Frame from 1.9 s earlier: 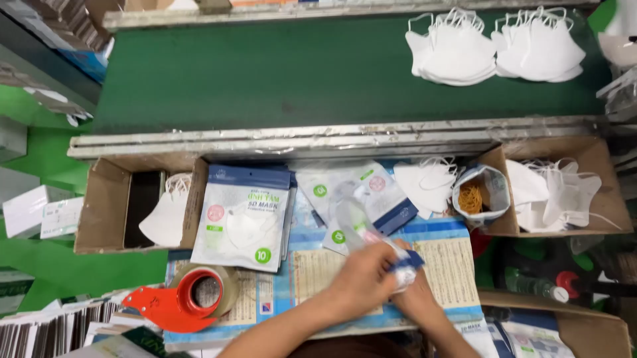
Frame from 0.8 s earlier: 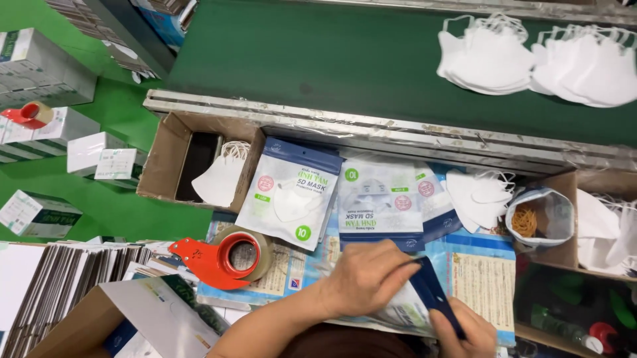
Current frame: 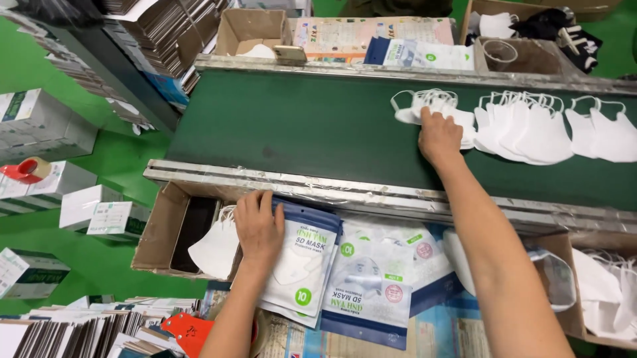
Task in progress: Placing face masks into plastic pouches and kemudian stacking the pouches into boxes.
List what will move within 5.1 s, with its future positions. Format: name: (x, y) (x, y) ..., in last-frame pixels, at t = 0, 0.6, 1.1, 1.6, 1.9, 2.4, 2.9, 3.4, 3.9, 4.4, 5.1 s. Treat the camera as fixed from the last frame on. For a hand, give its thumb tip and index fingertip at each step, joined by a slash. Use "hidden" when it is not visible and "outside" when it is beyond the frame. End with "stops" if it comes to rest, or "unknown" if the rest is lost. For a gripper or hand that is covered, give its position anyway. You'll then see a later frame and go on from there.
stack of white face masks: (434, 114) outside outside outside outside outside outside outside outside hidden hidden
blue-topped plastic mask pouch: (370, 283) (370, 283) (370, 283) (370, 283) (377, 287) (377, 282) (391, 291) (403, 306) (408, 339) outside outside
left hand: (280, 207)/(270, 191) outside/(426, 342) outside outside (365, 339)/(369, 331) (368, 338)/(368, 336) (394, 345)/(395, 344) outside outside outside (402, 349)/(393, 345)
right hand: (426, 130)/(426, 114) outside/(414, 347) outside outside outside/(442, 341) outside outside/(462, 357) outside/(438, 351) outside outside outside

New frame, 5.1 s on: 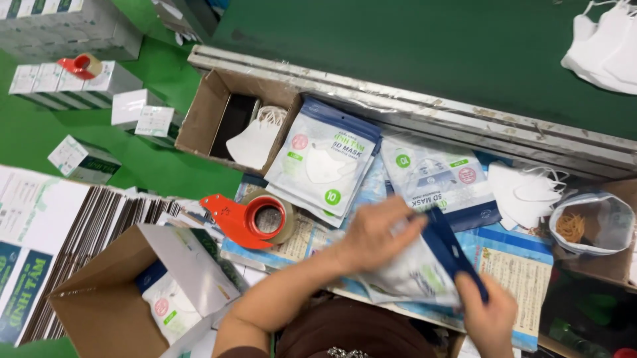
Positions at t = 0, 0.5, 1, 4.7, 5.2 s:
blue-topped plastic mask pouch: (413, 264) (345, 208) (324, 160) hidden hidden
stack of white face masks: hidden hidden hidden (633, 53) (407, 259)
left hand: (421, 223)/(412, 221) (347, 184)/(342, 176) (314, 150)/(291, 129) (357, 269)/(352, 263) (405, 273)/(409, 249)
right hand: (461, 279)/(459, 274) (368, 210)/(376, 213) (370, 135)/(381, 125) (602, 89)/(614, 72) (440, 292)/(455, 243)

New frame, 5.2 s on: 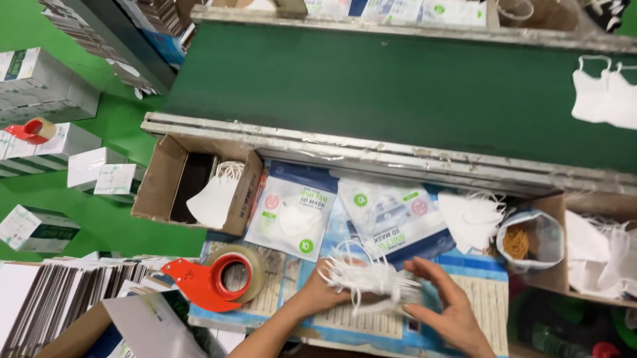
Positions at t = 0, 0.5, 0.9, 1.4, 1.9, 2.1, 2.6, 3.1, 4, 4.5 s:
stack of white face masks: (368, 278) (407, 291) (398, 339) (476, 282) (469, 288) (475, 288) (450, 280) (426, 317) hidden hidden
blue-topped plastic mask pouch: (396, 219) (396, 219) (396, 219) (394, 217) (396, 218) (395, 218) (405, 228) (397, 239) (407, 333) (408, 337)
left hand: (368, 293)/(370, 269) (365, 309)/(388, 293) (393, 344)/(402, 327) (401, 260)/(404, 252) (409, 253)/(408, 247) (405, 248)/(406, 245) (407, 247)/(406, 237) (431, 310)/(419, 275) (434, 337)/(438, 323) (421, 325)/(410, 316)
right hand: (401, 306)/(409, 257) (415, 321)/(420, 298) (395, 329)/(402, 286) (446, 283)/(441, 269) (438, 287)/(442, 269) (446, 287)/(454, 265) (417, 281)/(425, 259) (424, 299)/(426, 281) (423, 319)/(441, 275) (441, 326)/(437, 304)

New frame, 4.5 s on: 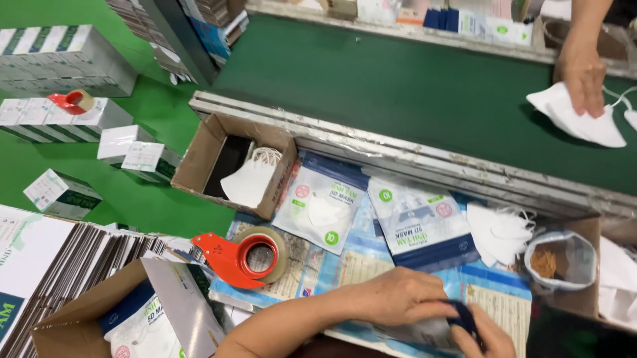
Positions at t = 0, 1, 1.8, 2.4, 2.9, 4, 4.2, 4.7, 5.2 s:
blue-topped plastic mask pouch: (433, 326) (335, 201) (300, 210) stops
white and blue printed carton: (129, 313) (129, 313) (145, 337) (154, 345) (164, 346) outside outside (160, 356) outside
red tape dispenser: (244, 257) (244, 257) (244, 257) (244, 257) (256, 251) (171, 327) (165, 344) outside (271, 325)
left hand: (448, 316)/(435, 309) (332, 162)/(315, 143) (107, 336)/(95, 332) outside (153, 300)/(141, 315) (105, 330)/(122, 326) (100, 330)/(110, 327) (133, 320)/(123, 319) (151, 337)/(148, 329)
right hand: (457, 330)/(455, 309) (369, 206)/(368, 202) outside/(170, 344) outside/(179, 337) (267, 283)/(267, 253) (218, 316)/(208, 287) (210, 331)/(200, 297) (166, 341)/(171, 305) (302, 319)/(292, 288)

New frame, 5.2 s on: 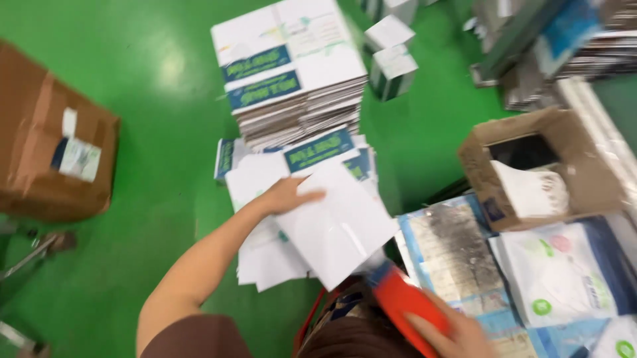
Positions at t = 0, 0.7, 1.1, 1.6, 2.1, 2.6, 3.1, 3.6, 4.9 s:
white and blue printed carton: (333, 217) (391, 46) (447, 30) stops
red tape dispenser: (408, 303) (456, 263) (456, 258) (456, 258) (456, 258) (456, 258) (456, 258) (456, 258) (456, 250)
white and blue printed carton: hidden (316, 219) (310, 204) (275, 202) (337, 207) (351, 212) (330, 206) (330, 202) (331, 181)
left hand: (322, 197)/(312, 184) (400, 76)/(398, 49) (282, 187)/(261, 151) (229, 181)/(229, 173) (347, 207)/(341, 200) (387, 149)/(385, 129) (276, 129)/(307, 119) (305, 206)/(307, 194) (318, 137)/(291, 148)
right hand: (413, 321)/(422, 288) (418, 286)/(444, 259) (373, 290)/(387, 262) (334, 259)/(339, 240) (358, 171)/(390, 128) (372, 180)/(390, 144) (416, 192)/(414, 169) (401, 196)/(399, 173) (418, 262)/(456, 243)

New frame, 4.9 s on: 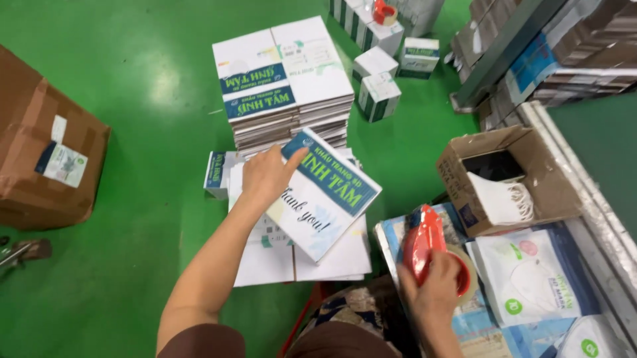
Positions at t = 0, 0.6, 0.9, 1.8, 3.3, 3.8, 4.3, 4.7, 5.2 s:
red tape dispenser: (436, 257) (377, 210) (341, 201) (324, 192) (425, 255) stops
white and blue printed carton: (318, 194) (303, 201) (291, 216) (300, 214) (301, 229) (353, 204) (424, 229) hidden hidden
left hand: (306, 154)/(280, 164) (304, 160)/(284, 167) (279, 131)/(291, 148) (282, 160)/(286, 159) (216, 181)/(234, 181) (262, 158)/(271, 153) unknown
right hand: (402, 271)/(437, 251) (404, 234)/(407, 206) (361, 225)/(365, 196) (327, 195)/(340, 174) (365, 277)/(391, 239) (315, 258)/(314, 249) outside outside outside

